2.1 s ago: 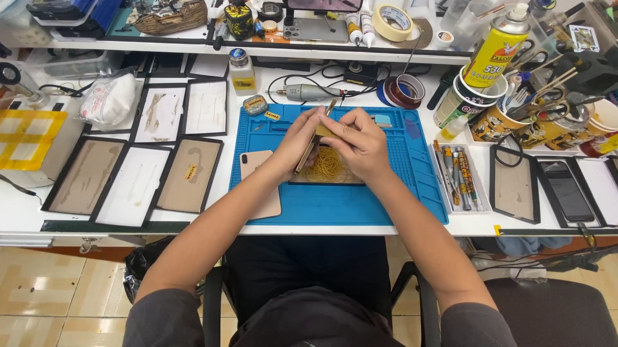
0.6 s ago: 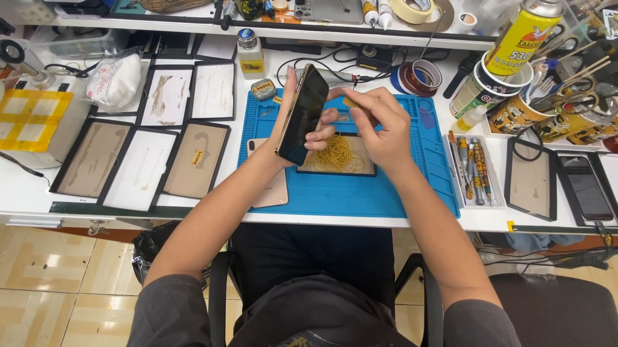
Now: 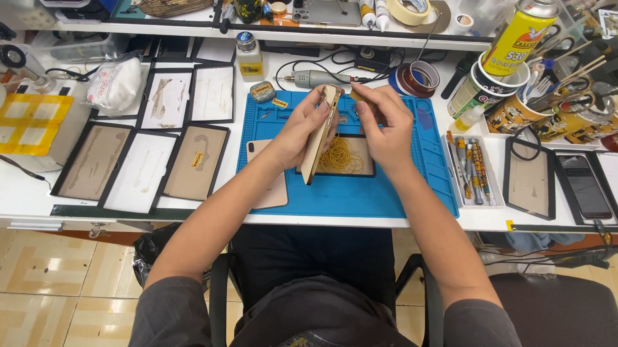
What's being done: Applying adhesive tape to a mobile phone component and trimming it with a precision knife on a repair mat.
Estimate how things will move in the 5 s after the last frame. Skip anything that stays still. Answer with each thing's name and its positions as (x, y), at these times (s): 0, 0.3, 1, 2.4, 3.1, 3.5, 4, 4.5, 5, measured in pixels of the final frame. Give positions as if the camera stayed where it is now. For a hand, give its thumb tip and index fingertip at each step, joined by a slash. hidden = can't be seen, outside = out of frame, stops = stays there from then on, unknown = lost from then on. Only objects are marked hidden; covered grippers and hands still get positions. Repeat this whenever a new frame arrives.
cream-gold triple-camera iPhone: (320, 133) (319, 133) (313, 136) (312, 133) (331, 128) (348, 120) (368, 106) (366, 99) (378, 104)
small piece of sandpaper: (355, 94) (364, 102) hidden (354, 95) hidden hidden hidden hidden (371, 66)
left hand: (327, 102)/(342, 90) (325, 100)/(342, 87) (328, 94)/(351, 114) (321, 86)/(344, 102) (336, 100)/(326, 86) (350, 116)/(339, 82) (352, 133)/(353, 110) (347, 123)/(360, 97) (358, 134)/(361, 95)
right hand: (361, 100)/(357, 82) (365, 108)/(365, 88) (318, 137)/(313, 125) (365, 100)/(358, 85) (333, 113)/(343, 89) (356, 99)/(371, 75) (388, 86)/(400, 68) (368, 92)/(380, 72) (390, 91)/(369, 73)

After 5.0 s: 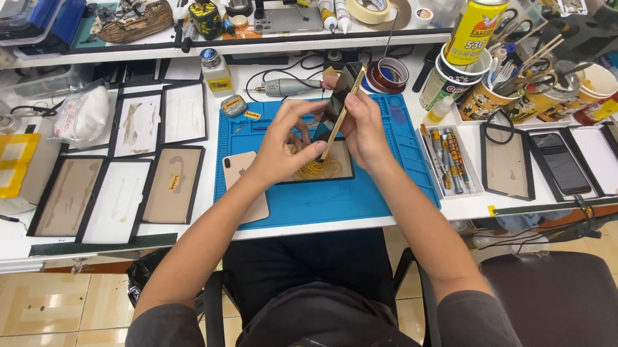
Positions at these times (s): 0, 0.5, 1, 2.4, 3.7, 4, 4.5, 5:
cream-gold triple-camera iPhone: (341, 109) (338, 118) (333, 111) (309, 111) (328, 155) stops
rose-gold dual-camera iPhone: (244, 187) (244, 187) (244, 187) (244, 187) (244, 178) (247, 165) (282, 118) (293, 146)
small piece of sandpaper: (329, 72) (317, 79) (334, 69) (348, 72) (315, 121) hidden hidden hidden
left hand: (324, 141)/(322, 102) (283, 99)/(284, 88) (307, 111)/(300, 92) (312, 113)/(311, 106) (262, 173)/(236, 154) (257, 147)/(211, 127) (286, 77)/(310, 85) (300, 111)/(323, 115)
right hand: (349, 95)/(329, 78) (354, 97)/(315, 82) (338, 105)/(329, 74) (351, 90)/(343, 76) (318, 127)/(319, 126) (325, 115)/(317, 100) (327, 110)/(322, 98) (288, 145)/(276, 134)

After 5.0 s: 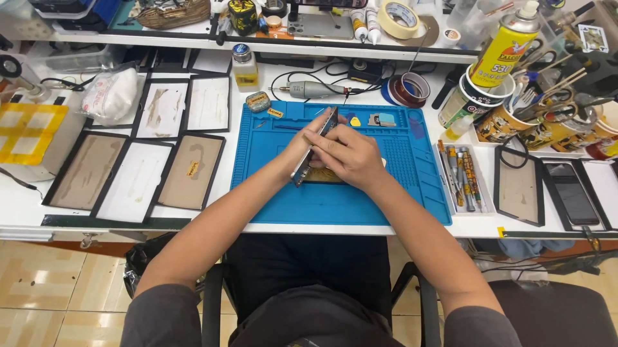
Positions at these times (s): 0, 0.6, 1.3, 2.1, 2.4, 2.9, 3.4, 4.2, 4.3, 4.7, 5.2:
left hand: (329, 111)/(350, 118) (325, 112)/(338, 116) (330, 110)/(341, 112) (327, 107)/(340, 118) (327, 107)/(338, 116) (327, 109)/(338, 118) (327, 106)/(338, 114) (323, 107)/(331, 110) (325, 106)/(334, 113) stops
right hand: (316, 142)/(307, 130) (321, 135)/(313, 122) (320, 149)/(311, 138) (323, 143)/(314, 129) (329, 139)/(317, 128) (319, 161)/(308, 151) (326, 148)/(313, 136) (330, 135)/(321, 121) (323, 153)/(310, 140) (332, 130)/(320, 118) (322, 154)/(309, 139)

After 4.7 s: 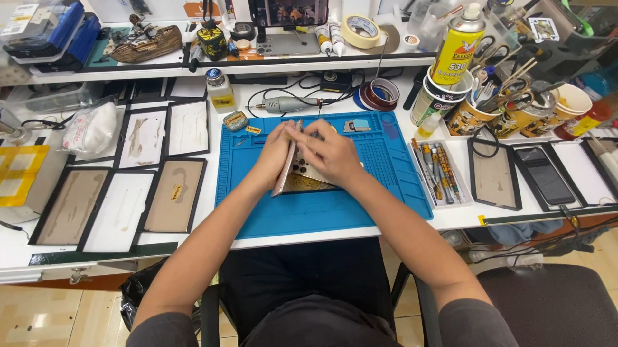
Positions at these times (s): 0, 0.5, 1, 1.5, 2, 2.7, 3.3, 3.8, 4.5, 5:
rose-gold dual-camera iPhone: (287, 160) (285, 158) (287, 158) (288, 160) (288, 162) (299, 146) (308, 126) (335, 104) (361, 91) (362, 92)
small piece of sandpaper: hidden hidden hidden hidden hidden (343, 130) (343, 139) (343, 147) stops
left hand: (292, 122)/(303, 131) (292, 121)/(304, 129) (293, 122)/(304, 128) (298, 122)/(306, 126) (296, 123)/(305, 128) (277, 109)/(282, 116) (282, 113)/(284, 112) (323, 191)/(329, 147) (325, 182)/(331, 133) (317, 188)/(317, 151)
right hand: (301, 142)/(289, 132) (294, 165)/(280, 153) (301, 149)/(287, 135) (293, 167)/(277, 156) (299, 167)/(282, 155) (350, 125)/(348, 131) (316, 154)/(311, 108) (330, 131)/(349, 85) (352, 111)/(374, 80) (353, 110)/(374, 83)

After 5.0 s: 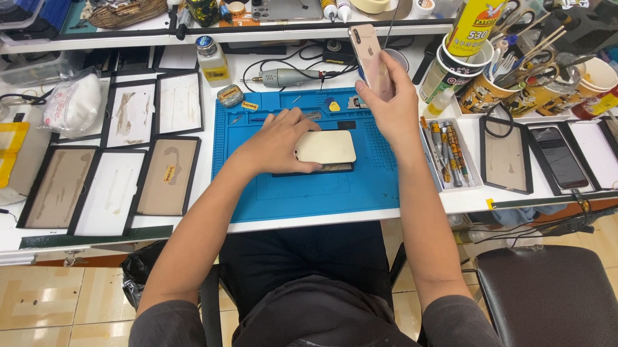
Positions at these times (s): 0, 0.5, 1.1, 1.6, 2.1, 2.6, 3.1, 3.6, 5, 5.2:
cream-gold triple-camera iPhone: (323, 147) (316, 150) (282, 163) (240, 164) (240, 163) (234, 160) stops
rose-gold dual-camera iPhone: (371, 63) (363, 68) (346, 111) (326, 166) (329, 165) (329, 165) (332, 163) (321, 161) stops
black tray of yellow rubber bands: (323, 166) (316, 160) (277, 167) (247, 165) (247, 163) stops
roll of amber tape: (397, 62) (397, 62) (397, 62) (397, 62) (393, 64) (393, 47) outside (343, 94) (337, 115) (333, 119)
left hand: (319, 170)/(319, 129) (317, 184)/(327, 126) (256, 188)/(286, 139) (215, 171)/(262, 165) (224, 190)/(273, 160) (297, 116)/(300, 99) (335, 185)/(345, 147) (325, 133)/(316, 82) (325, 112)/(339, 115) (320, 111)/(332, 114)
right hand: (359, 84)/(384, 52) (355, 88)/(375, 58) (353, 143)/(353, 97) (340, 186)/(322, 149) (382, 70)/(393, 61) (393, 49)/(393, 52) (406, 15)/(405, 17) (364, 73)/(351, 91) (354, 93)/(328, 100) (337, 106)/(322, 107)

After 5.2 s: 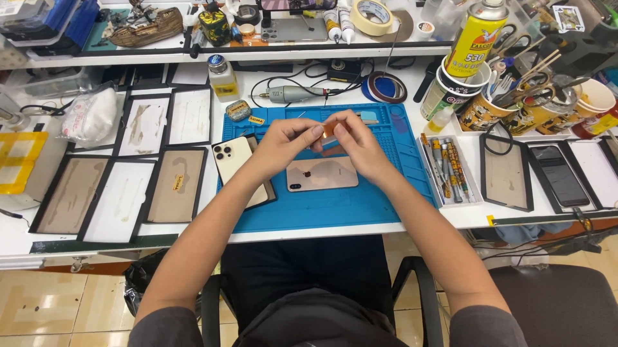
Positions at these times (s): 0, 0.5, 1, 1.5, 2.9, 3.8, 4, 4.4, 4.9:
left hand: (321, 127)/(333, 130) (328, 139)/(339, 130) (325, 143)/(339, 132) (326, 141)/(337, 130) (328, 148)/(340, 140) (326, 146)/(336, 147) (325, 145)/(335, 145) (325, 148)/(335, 151) (325, 148)/(336, 153)
right hand: (338, 123)/(324, 124) (337, 127)/(332, 123) (353, 112)/(337, 122) (346, 120)/(333, 119) (342, 121)/(330, 117) (338, 128)/(327, 124) stops

